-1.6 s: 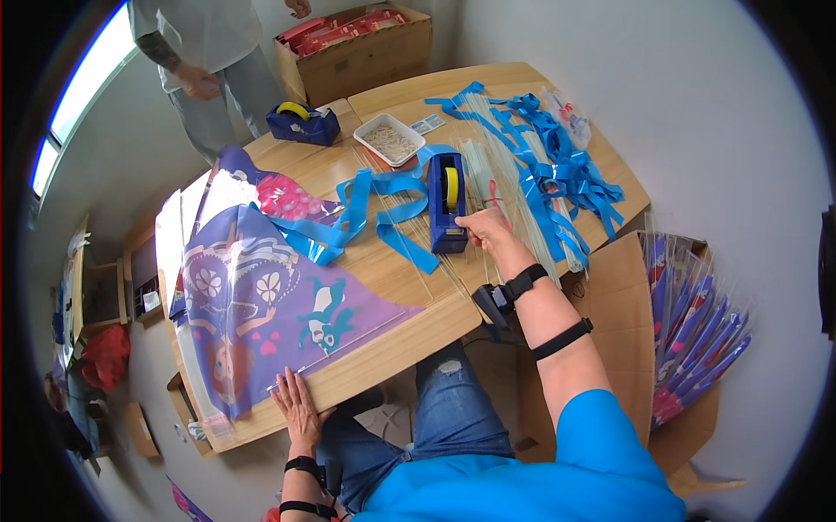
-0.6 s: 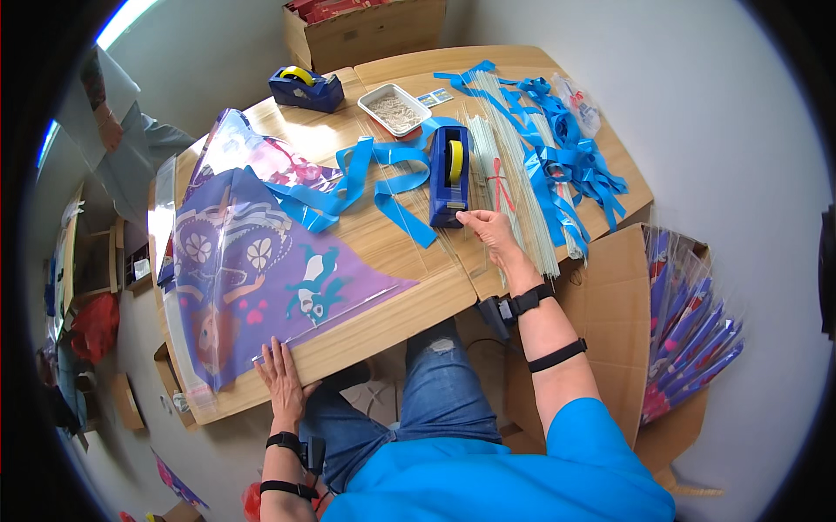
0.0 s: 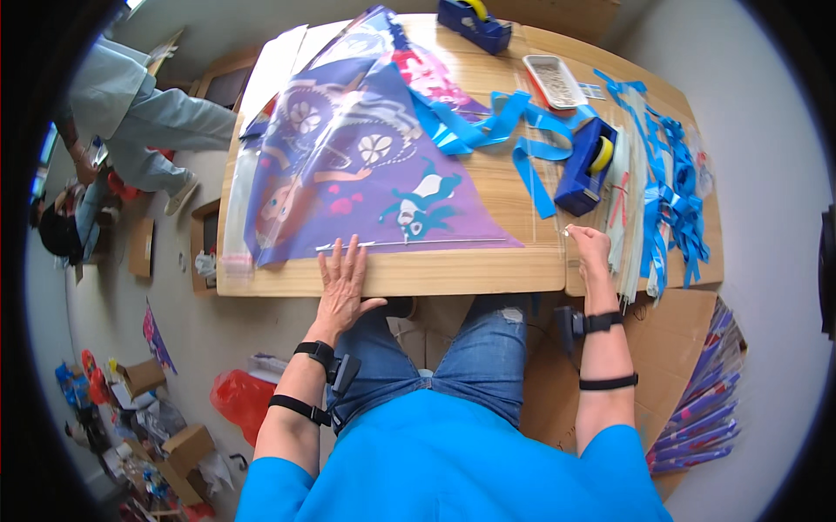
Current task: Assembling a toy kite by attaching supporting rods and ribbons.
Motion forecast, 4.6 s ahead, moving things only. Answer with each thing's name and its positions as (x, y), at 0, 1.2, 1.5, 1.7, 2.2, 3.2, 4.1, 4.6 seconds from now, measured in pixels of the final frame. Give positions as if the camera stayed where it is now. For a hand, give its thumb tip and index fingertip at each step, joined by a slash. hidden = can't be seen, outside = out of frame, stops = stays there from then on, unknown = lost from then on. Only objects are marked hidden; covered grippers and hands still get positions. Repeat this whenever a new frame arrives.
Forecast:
small piece of clear tape: (566, 231) (408, 245) (409, 246) (408, 246) (407, 247) hidden hidden hidden
left hand: (380, 300)/(361, 246) (399, 278)/(403, 257) (399, 279)/(405, 254) (399, 281)/(409, 251) (400, 284)/(410, 253) (395, 280)/(398, 250) (390, 277)/(396, 251) unknown
right hand: (565, 225)/(569, 230) (414, 243)/(415, 245) (414, 244)/(416, 247) (415, 245)/(417, 247) (424, 225)/(429, 221) (429, 217)/(437, 213) (587, 181)/(591, 196) (582, 199)/(585, 205)

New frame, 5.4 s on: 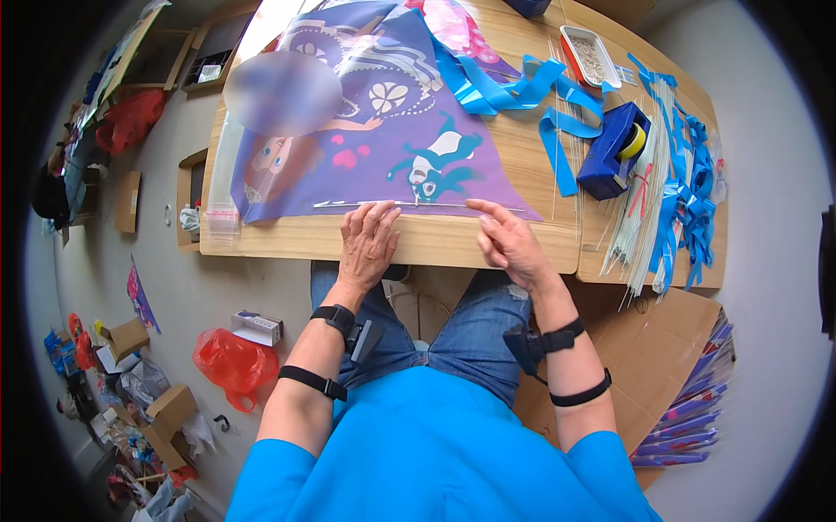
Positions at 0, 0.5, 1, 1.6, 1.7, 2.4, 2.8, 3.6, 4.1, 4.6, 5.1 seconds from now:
purple princess kite with blue tail: (368, 136) (370, 135) (371, 136) (372, 134) (370, 134) (371, 135) (372, 137) (364, 128) (367, 136) (352, 157) (383, 180)
small piece of clear tape: (460, 204) (406, 204) (411, 205) (412, 202) (410, 202) (413, 205) hidden hidden hidden hidden hidden
left hand: (392, 235)/(396, 209) (388, 237)/(393, 218) (385, 238)/(408, 212) (388, 237)/(400, 213) (388, 236)/(396, 217) (388, 239)/(411, 209) (390, 238)/(412, 212) (401, 241)/(404, 208) (385, 265)/(384, 223) (322, 264)/(322, 237) (333, 285)/(336, 278)
right hand: (485, 217)/(472, 206) (431, 212)/(414, 208) (431, 214)/(416, 205) (431, 212)/(416, 203) (428, 208)/(413, 200) (429, 213)/(415, 204) (433, 197)/(426, 183) (430, 202)/(446, 183) (489, 259)/(523, 229) (468, 292)/(484, 277) (512, 329)/(515, 318)

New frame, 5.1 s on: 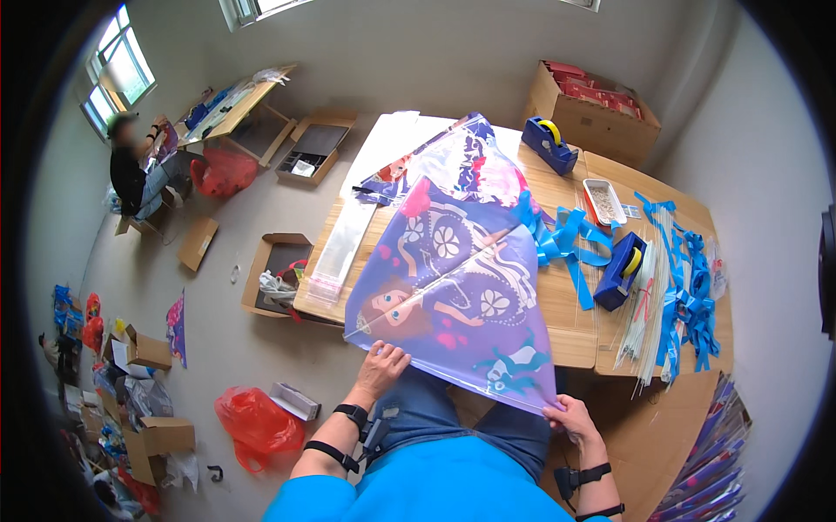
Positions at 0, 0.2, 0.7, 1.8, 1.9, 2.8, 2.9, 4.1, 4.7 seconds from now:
purple princess kite with blue tail: (457, 290) (475, 302) (496, 327) (532, 333) (538, 337) (559, 321) (560, 313) (578, 172) (470, 226)
left hand: (403, 362)/(407, 357) (418, 373)/(424, 368) (414, 377)/(428, 358) (439, 386)/(456, 363) (434, 386)/(447, 362) (455, 337)/(448, 349) (463, 343)/(454, 342) (392, 133)/(398, 132) (323, 161)/(318, 168)
right hand: (542, 410)/(544, 404) (561, 424)/(563, 417) (600, 439)/(597, 426) (620, 438)/(617, 429) (621, 439)/(617, 430) (694, 428)/(692, 416) (696, 425)/(694, 415) (774, 344)/(767, 348) (659, 288)/(646, 288)

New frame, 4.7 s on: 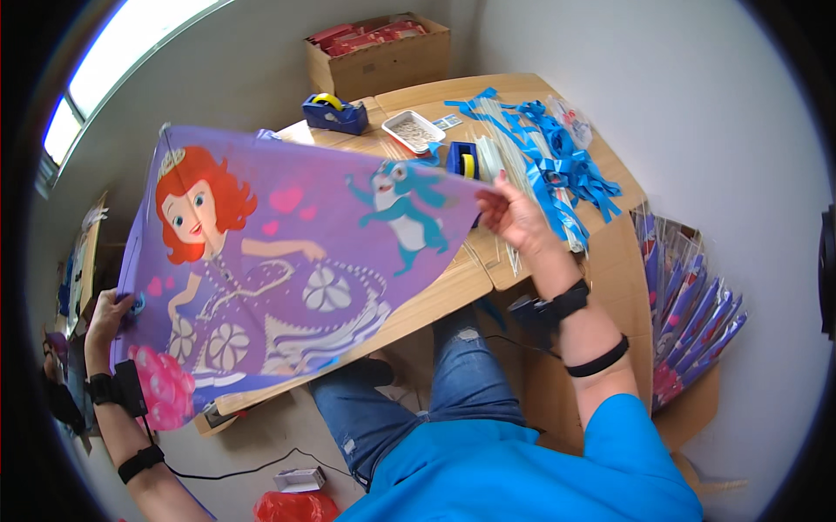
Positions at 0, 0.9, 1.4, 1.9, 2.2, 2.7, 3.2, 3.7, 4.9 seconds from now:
purple princess kite with blue tail: (261, 261) (298, 300) (311, 302) (309, 312) (298, 310) (252, 139) (305, 276) (289, 286) (313, 266)
left hand: (136, 288)/(137, 297) (315, 338)/(284, 326) (302, 350)/(294, 355) (287, 366)/(279, 369) (256, 346)/(254, 344) (178, 217)/(191, 210) (244, 330)/(252, 335) (230, 346)/(225, 340) (413, 340)/(398, 295)
right hand: (502, 180)/(487, 188) (465, 288)/(453, 296) (463, 322)/(459, 320) (426, 355)/(421, 355) (405, 362)/(401, 348) (387, 328)/(387, 294) (373, 369)/(363, 349) (364, 320)/(366, 304) (423, 324)/(417, 303)

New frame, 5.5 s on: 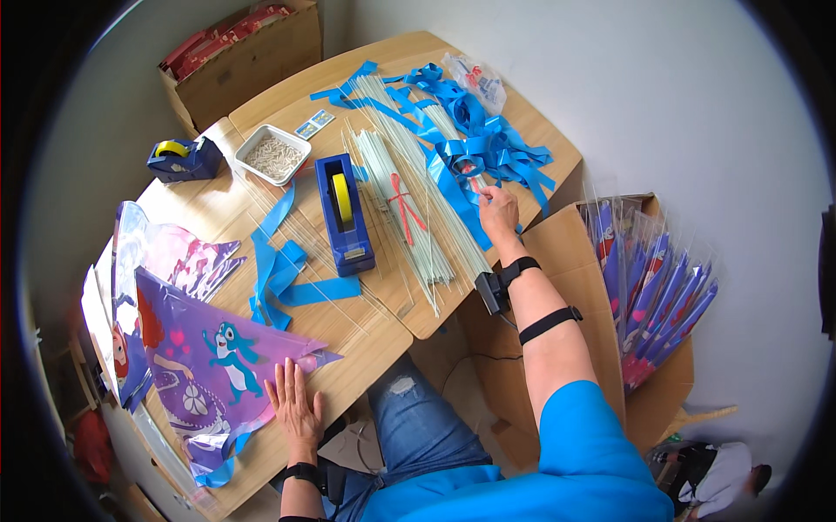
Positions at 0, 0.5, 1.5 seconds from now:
purple princess kite with blue tail: (213, 366) (208, 366) (201, 436)
blue ribbon strip: (473, 209) (488, 217) (363, 429)
right hand: (484, 197)/(482, 196) (499, 205)/(506, 205) (478, 454)/(478, 453)

